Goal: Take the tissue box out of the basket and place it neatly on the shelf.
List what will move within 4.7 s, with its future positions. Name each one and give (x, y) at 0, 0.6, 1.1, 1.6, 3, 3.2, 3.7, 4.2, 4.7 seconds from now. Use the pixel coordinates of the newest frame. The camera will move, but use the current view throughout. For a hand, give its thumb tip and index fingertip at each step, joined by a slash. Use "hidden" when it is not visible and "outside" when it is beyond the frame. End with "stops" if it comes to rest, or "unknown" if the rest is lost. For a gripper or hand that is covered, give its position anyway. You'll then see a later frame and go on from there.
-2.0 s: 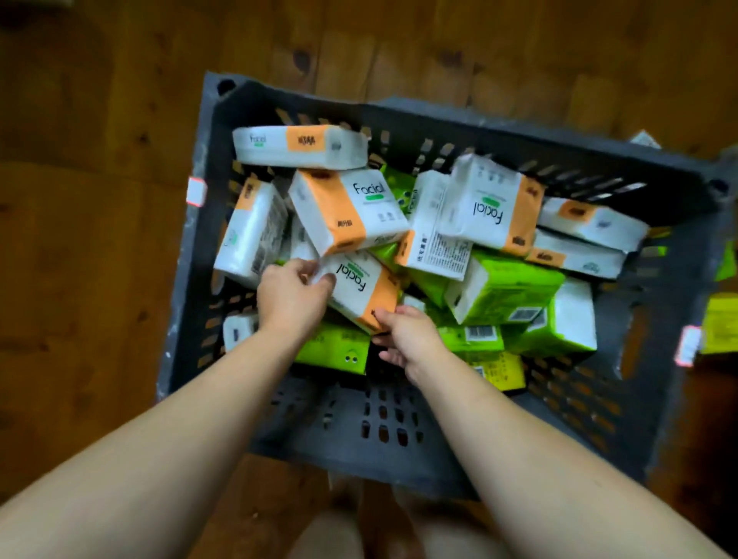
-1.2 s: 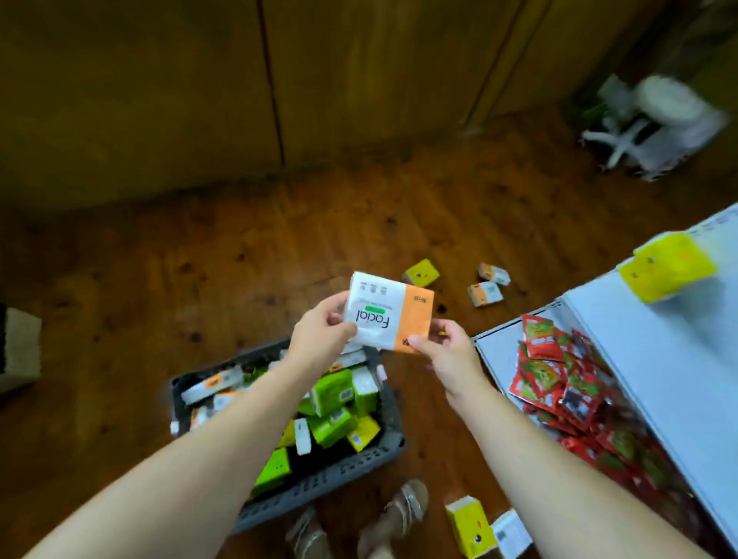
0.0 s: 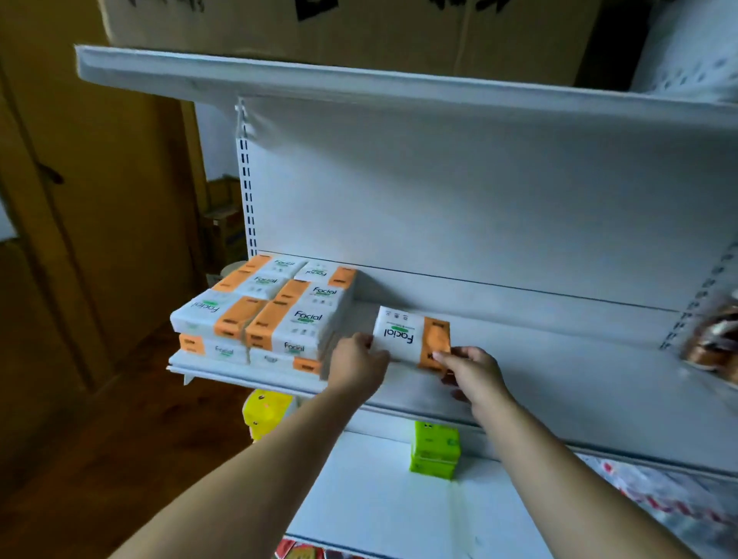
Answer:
white and orange tissue pack: (412, 339) (390, 304) (379, 300) stops
left hand: (391, 352)/(386, 356) (379, 314)/(372, 312) (387, 319)/(382, 313) (373, 351)/(367, 326) unknown
right hand: (432, 353)/(441, 353) (402, 318)/(404, 323) (402, 319)/(393, 313) (421, 354)/(417, 342) unknown

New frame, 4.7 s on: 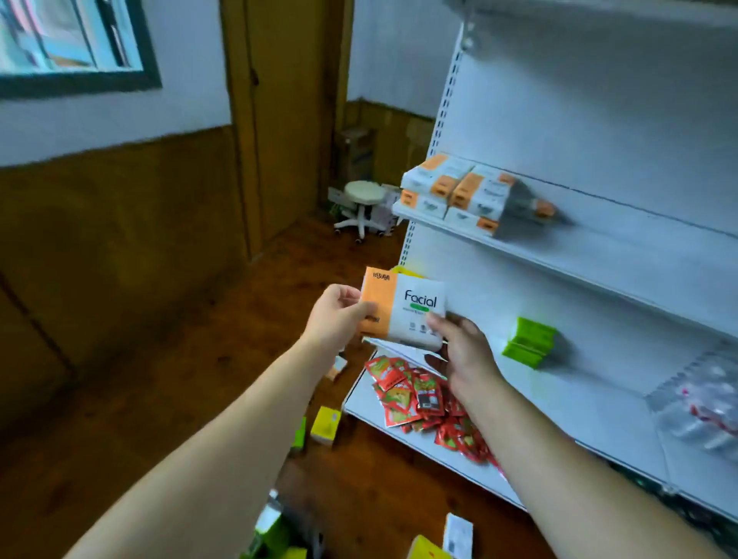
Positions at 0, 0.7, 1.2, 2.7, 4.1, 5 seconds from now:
white and orange tissue pack: (402, 308) (579, 230) (545, 219) (530, 219) stops
white and orange tissue pack: hidden hidden hidden hidden (185, 551) (195, 472)
left hand: (373, 304)/(363, 299) (573, 244)/(554, 237) (526, 222)/(523, 221) (364, 328)/(351, 321) outside (176, 452)/(161, 442)
right hand: (423, 319)/(429, 315) (586, 242)/(592, 242) (553, 229)/(568, 237) (393, 314)/(384, 315) (207, 537)/(210, 526) (206, 463)/(197, 446)

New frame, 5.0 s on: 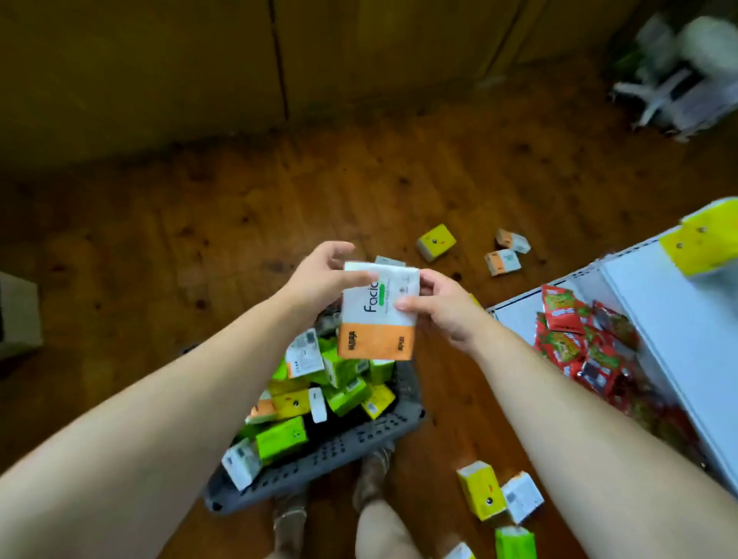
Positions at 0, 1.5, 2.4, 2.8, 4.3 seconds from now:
white and orange tissue pack: (379, 310) outside outside outside hidden
left hand: (374, 277)/(359, 250) outside outside outside (197, 468)/(198, 457)
right hand: (394, 308)/(394, 283) outside outside outside (303, 423)/(298, 425)

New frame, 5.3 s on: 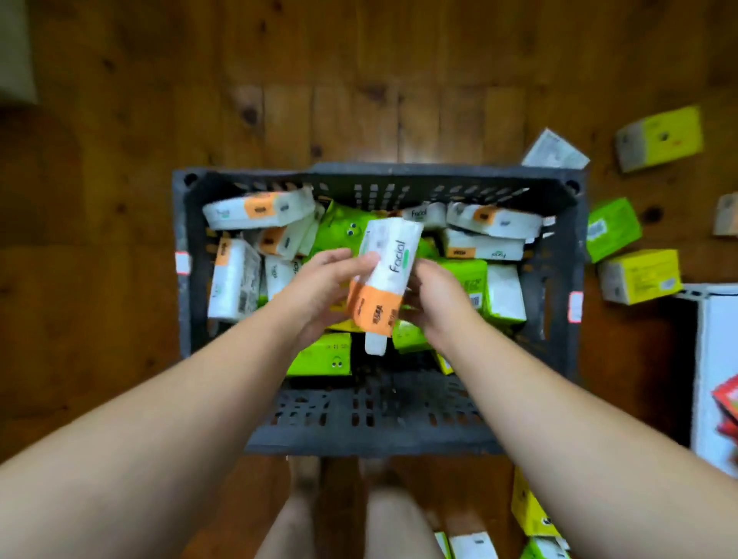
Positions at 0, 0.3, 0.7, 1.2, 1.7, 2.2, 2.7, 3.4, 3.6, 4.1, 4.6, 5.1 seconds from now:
white and orange tissue pack: (386, 274) (425, 260) hidden hidden hidden hidden hidden hidden hidden hidden hidden hidden
left hand: (379, 260)/(375, 260) (401, 272)/(408, 253) unknown
right hand: (399, 264)/(384, 263) (579, 190)/(537, 219) unknown

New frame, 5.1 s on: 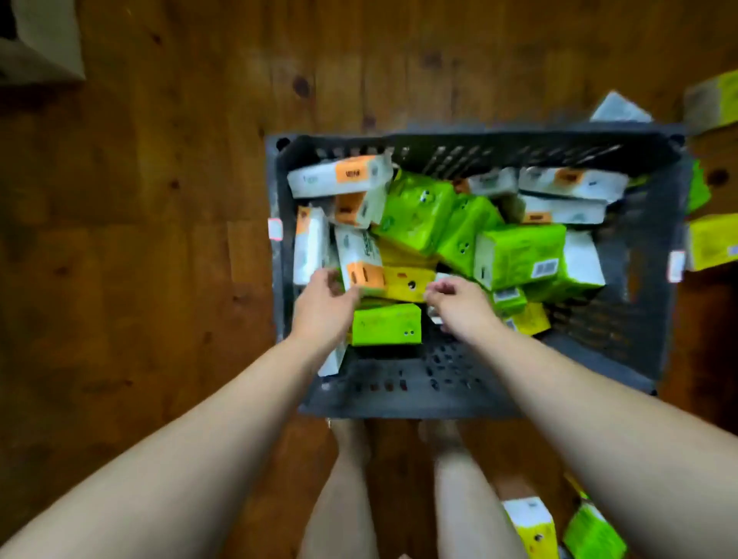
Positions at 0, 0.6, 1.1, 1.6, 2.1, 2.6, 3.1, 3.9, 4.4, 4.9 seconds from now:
white and orange tissue pack: (360, 258) (377, 274) outside hidden hidden hidden hidden hidden hidden hidden
left hand: (359, 283)/(338, 269) (382, 299)/(370, 287) (716, 210)/(639, 134) unknown
right hand: (418, 298)/(425, 300) (402, 288)/(404, 281) outside unknown

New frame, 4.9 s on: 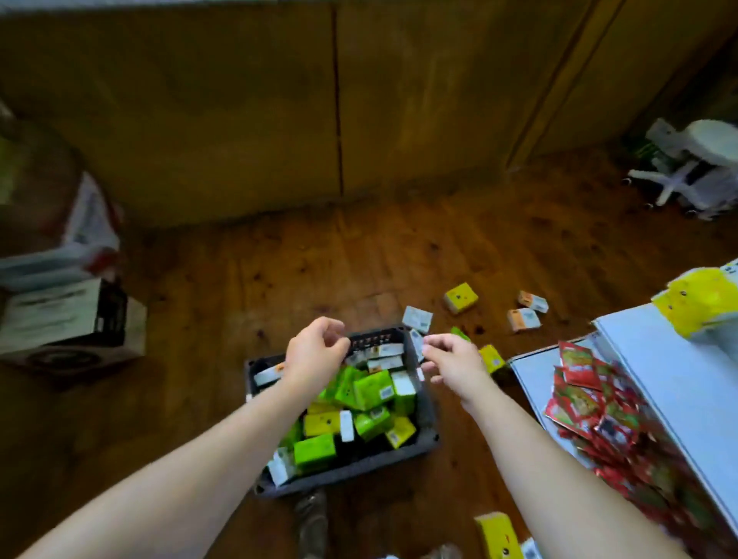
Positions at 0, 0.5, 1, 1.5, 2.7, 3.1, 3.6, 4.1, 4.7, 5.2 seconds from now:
white and orange tissue pack: (270, 373) (270, 373) (273, 374) (313, 356) outside outside outside outside outside hidden
left hand: (345, 337)/(344, 327) (272, 386)/(266, 378) (265, 379)/(271, 387) (298, 367)/(299, 357) outside outside outside outside outside (365, 337)/(359, 327)
right hand: (426, 351)/(422, 345) (325, 378)/(325, 374) (283, 364)/(286, 371) (336, 360)/(325, 343) outside outside outside outside outside (441, 352)/(441, 343)

